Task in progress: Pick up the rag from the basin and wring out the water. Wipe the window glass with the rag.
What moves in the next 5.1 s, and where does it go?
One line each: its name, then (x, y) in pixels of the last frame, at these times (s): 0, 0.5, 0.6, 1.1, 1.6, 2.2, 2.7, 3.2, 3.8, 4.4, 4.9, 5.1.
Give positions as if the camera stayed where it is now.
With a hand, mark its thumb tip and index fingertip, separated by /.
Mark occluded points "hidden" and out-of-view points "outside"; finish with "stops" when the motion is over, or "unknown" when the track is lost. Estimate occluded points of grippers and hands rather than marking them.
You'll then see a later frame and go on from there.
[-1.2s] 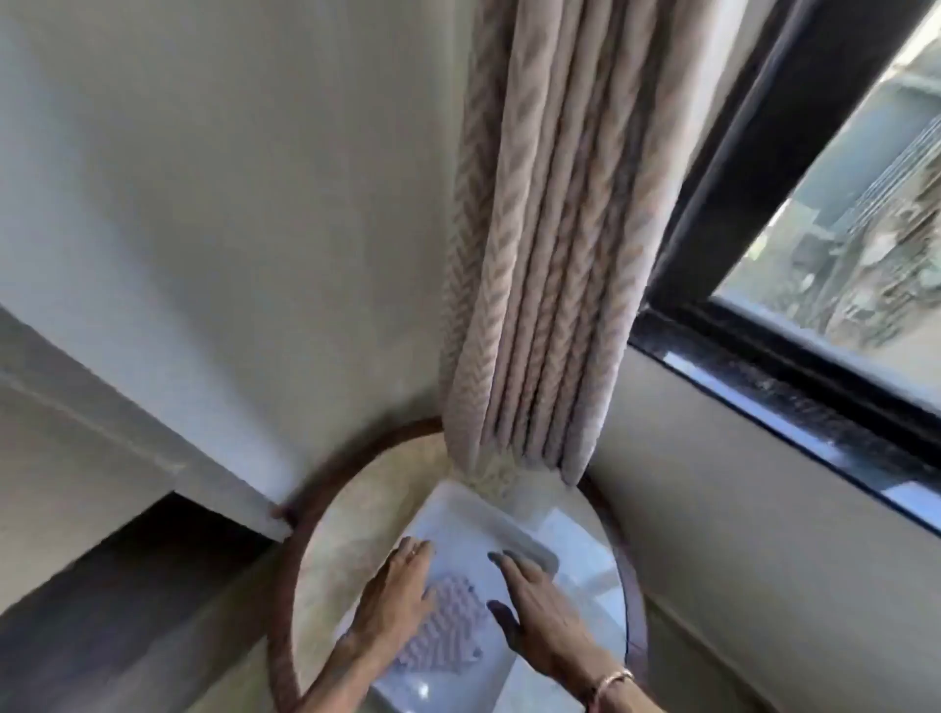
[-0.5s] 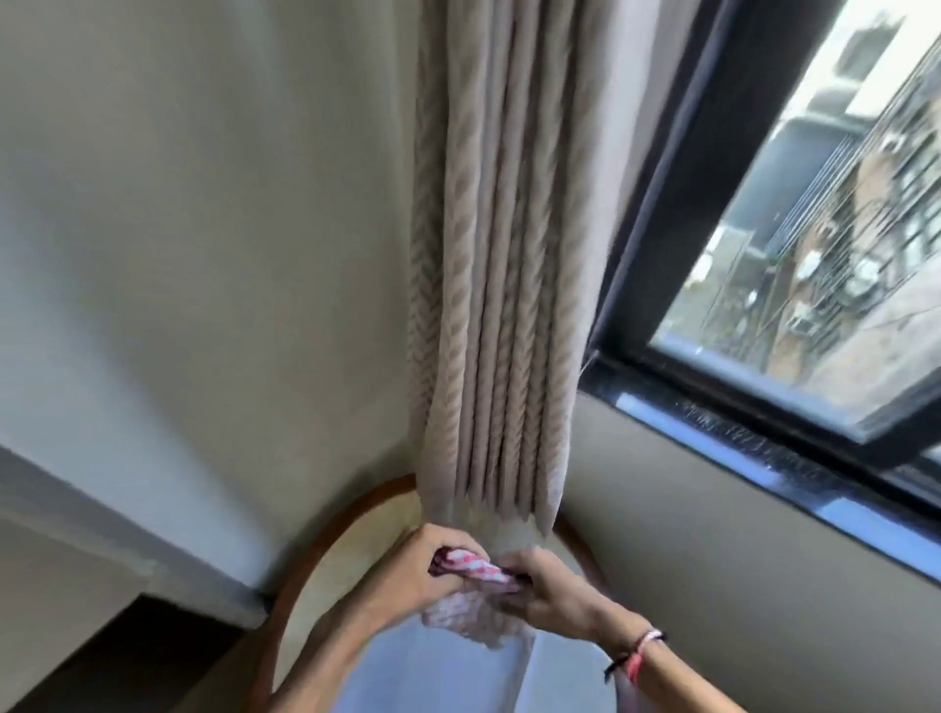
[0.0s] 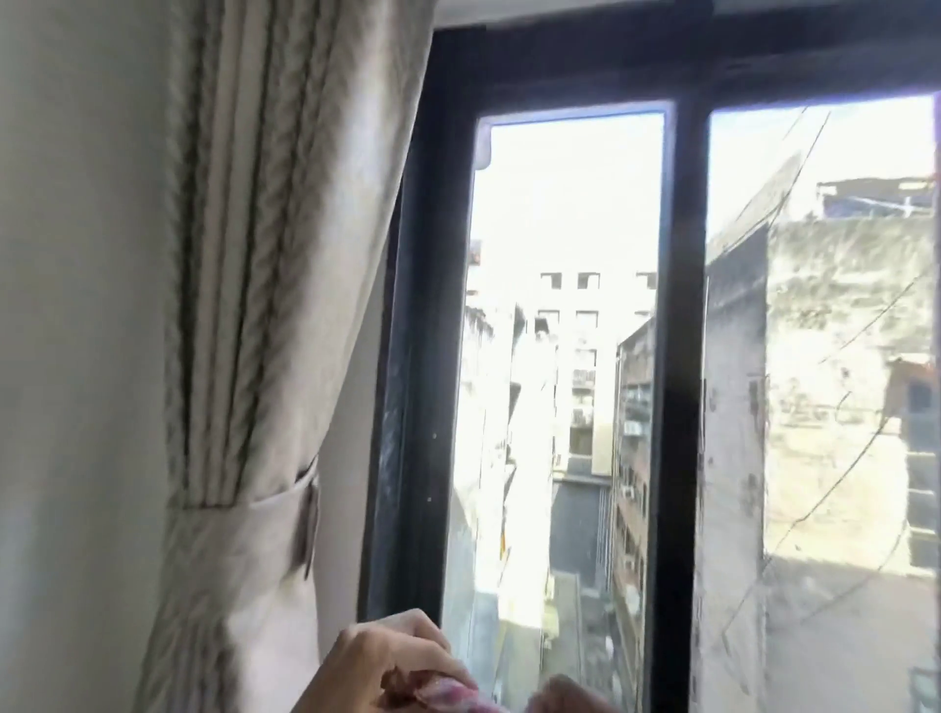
red and white checked rag: (448, 695) (674, 322) (624, 313) (542, 382) (520, 433) (607, 334) (554, 399) (556, 358) (571, 288) (551, 373) (521, 478) (608, 376)
right hand: (543, 679)/(541, 634) (680, 350)/(695, 298) (610, 334)/(613, 273) (533, 392)/(521, 348) (506, 440)/(490, 403) (592, 332)/(607, 291) (535, 407)/(532, 360) (546, 359)/(542, 316) (556, 291)/(565, 247) (540, 386)/(537, 337) (505, 496)/(488, 447) (590, 388)/(609, 336)

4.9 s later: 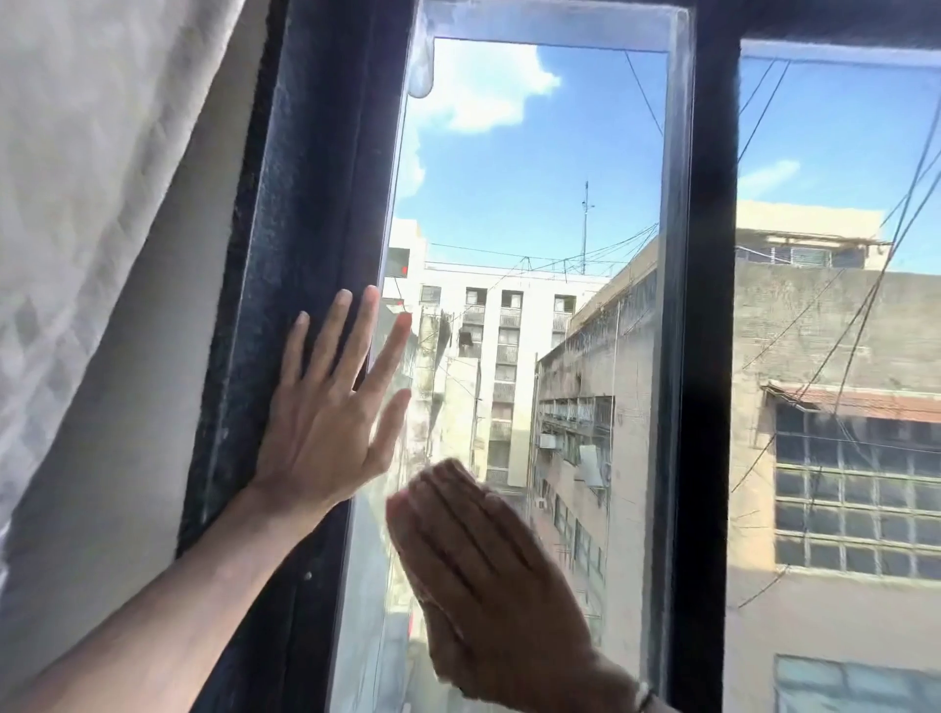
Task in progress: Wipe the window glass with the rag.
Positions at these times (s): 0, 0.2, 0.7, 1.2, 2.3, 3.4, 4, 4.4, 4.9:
red and white checked rag: (463, 547) (606, 380) (575, 531) outside (828, 449) outside (818, 471) (861, 588) outside
left hand: (409, 386)/(401, 317) (408, 385)/(402, 316) (424, 408)/(395, 320) (771, 385)/(727, 297) (727, 388)/(719, 317) (713, 394)/(700, 318) (700, 396)/(689, 322) (720, 406)/(700, 336) outside
right hand: (434, 573)/(409, 492) (571, 399)/(601, 322) (583, 549)/(539, 487) (927, 403)/outside (788, 458)/(766, 386) (924, 352)/outside (799, 493)/(772, 434) (853, 615)/(811, 549) outside

